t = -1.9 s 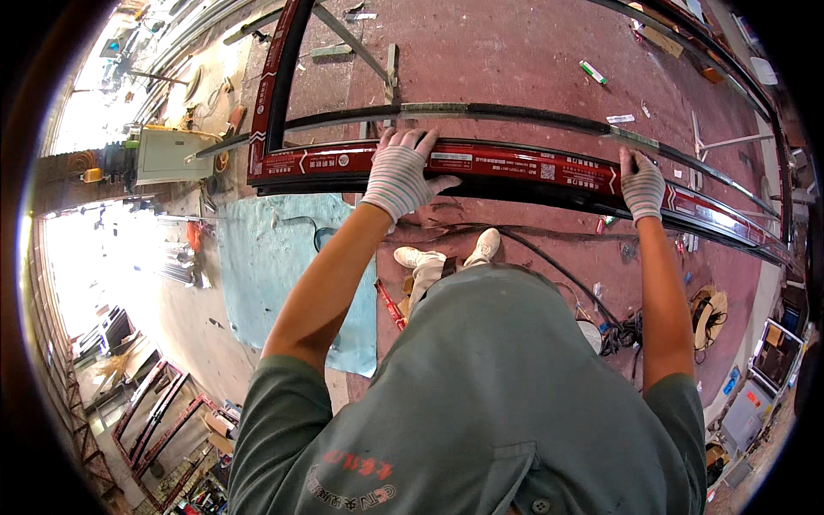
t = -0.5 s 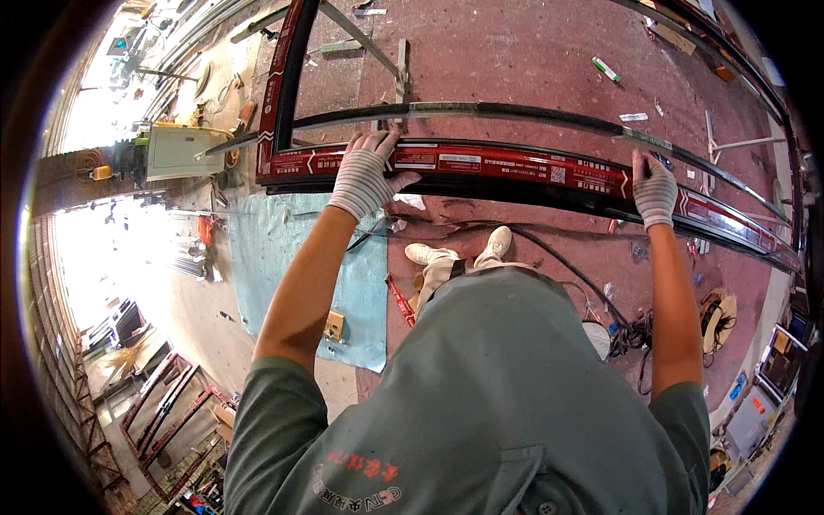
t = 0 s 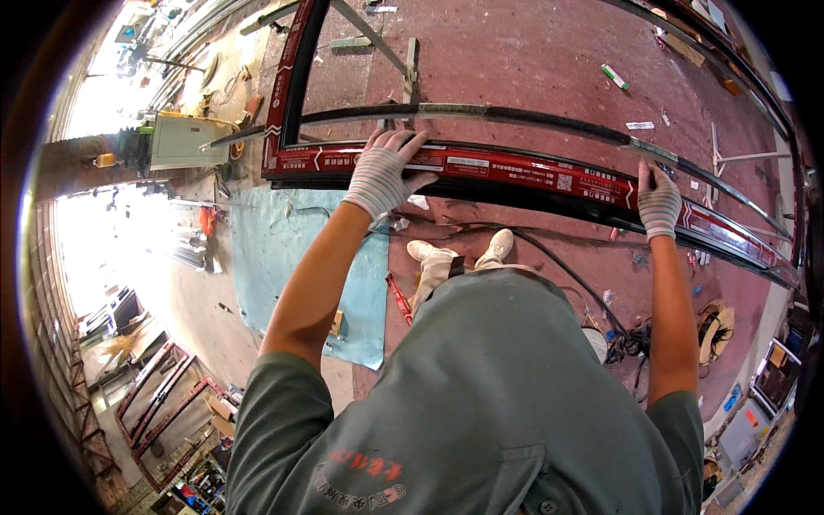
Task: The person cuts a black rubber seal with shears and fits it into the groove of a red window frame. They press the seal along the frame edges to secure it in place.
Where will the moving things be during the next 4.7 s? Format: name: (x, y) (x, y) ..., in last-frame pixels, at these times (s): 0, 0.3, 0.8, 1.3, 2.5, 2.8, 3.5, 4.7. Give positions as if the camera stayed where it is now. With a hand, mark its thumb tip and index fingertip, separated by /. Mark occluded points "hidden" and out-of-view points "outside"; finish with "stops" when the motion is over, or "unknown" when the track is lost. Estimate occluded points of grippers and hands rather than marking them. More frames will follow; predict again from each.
black rubber seal strip: (650, 175) (648, 177) (626, 177) (621, 223) (641, 225) stops
left hand: (428, 178)/(418, 131) (364, 173)/(349, 129) (473, 184)/(462, 137) (377, 171)/(364, 128) (577, 205)/(571, 150) (612, 213)/(610, 161) (626, 215)/(627, 164) (632, 217)/(630, 165)
right hand: (641, 163)/(646, 168) (642, 162)/(646, 167) (650, 166)/(655, 177) (636, 233)/(645, 228) (652, 222)/(647, 233) (652, 217)/(646, 228) (650, 216)/(638, 231) (650, 217)/(639, 233)

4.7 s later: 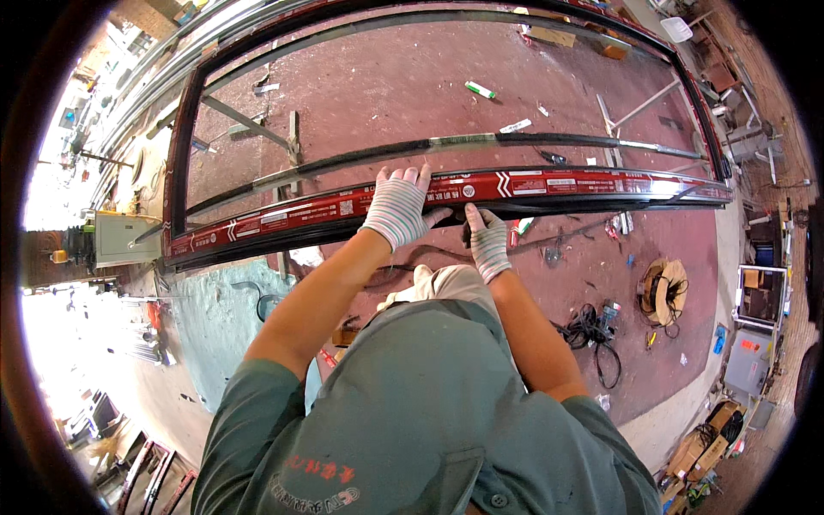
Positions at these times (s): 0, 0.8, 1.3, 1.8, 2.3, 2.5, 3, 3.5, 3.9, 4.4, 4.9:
black rubber seal strip: (462, 211) (463, 210) (460, 212) (461, 212) (461, 213) (461, 211) (458, 210) (459, 211) (455, 208) (455, 173) (453, 172)
right hand: (469, 204)/(466, 224) (473, 204)/(469, 222) (465, 214)/(475, 210) (473, 210)/(477, 203) (475, 211)/(476, 205) (476, 213)/(477, 205) (473, 212)/(479, 199) (474, 209)/(480, 203) (471, 205)/(481, 197) (468, 208)/(479, 198) (463, 205)/(475, 169)

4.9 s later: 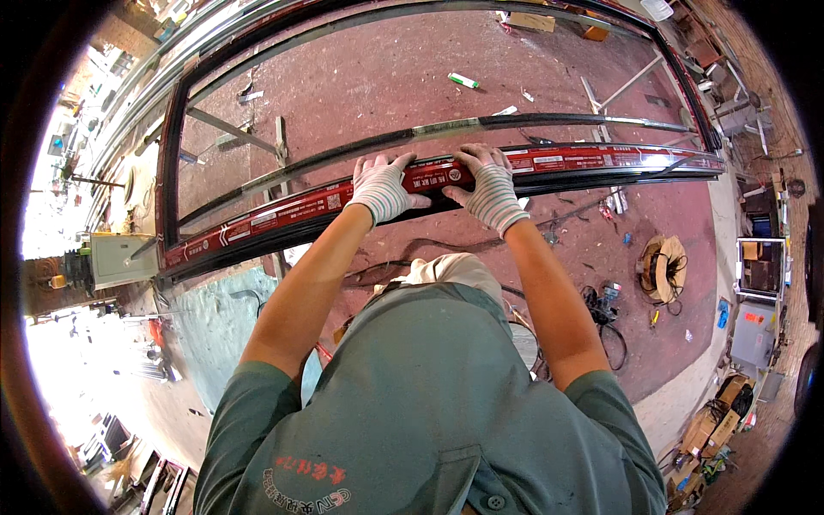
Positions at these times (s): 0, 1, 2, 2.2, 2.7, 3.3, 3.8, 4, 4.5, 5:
black rubber seal strip: (438, 158) (436, 158) (456, 155) (457, 155) (451, 156) stops
left hand: (426, 203)/(408, 154) (427, 194)/(411, 155) (428, 201)/(409, 156) (429, 198)/(409, 156) (414, 200)/(391, 161) (397, 201)/(369, 163) (380, 205)/(352, 167) (381, 202)/(352, 169) (404, 200)/(376, 165) (384, 201)/(358, 168)
right hand: (451, 191)/(459, 154) (448, 187)/(455, 149) (501, 141)/(512, 137) stops

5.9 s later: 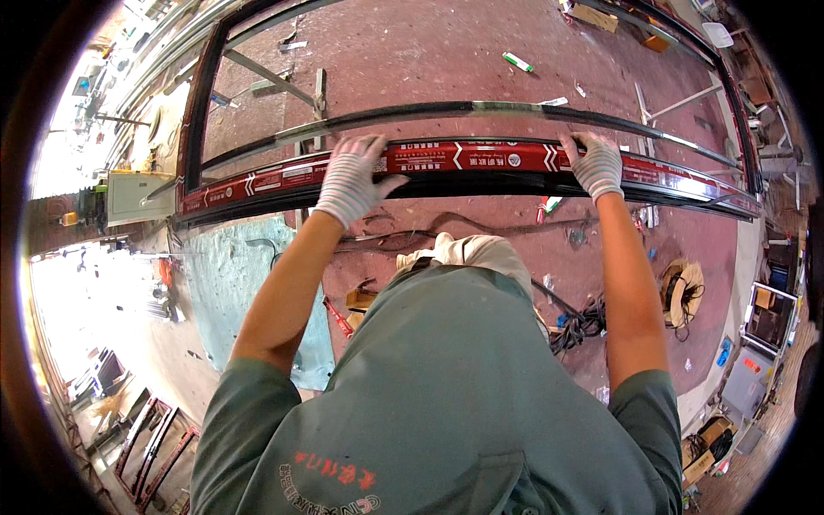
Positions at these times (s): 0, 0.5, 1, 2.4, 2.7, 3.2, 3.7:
left hand: (398, 179)/(383, 136) (462, 175)/(440, 131) (426, 175)/(404, 131) (449, 178)/(418, 133) (433, 178)/(402, 133) (419, 177)/(387, 134) (396, 179)/(369, 135)

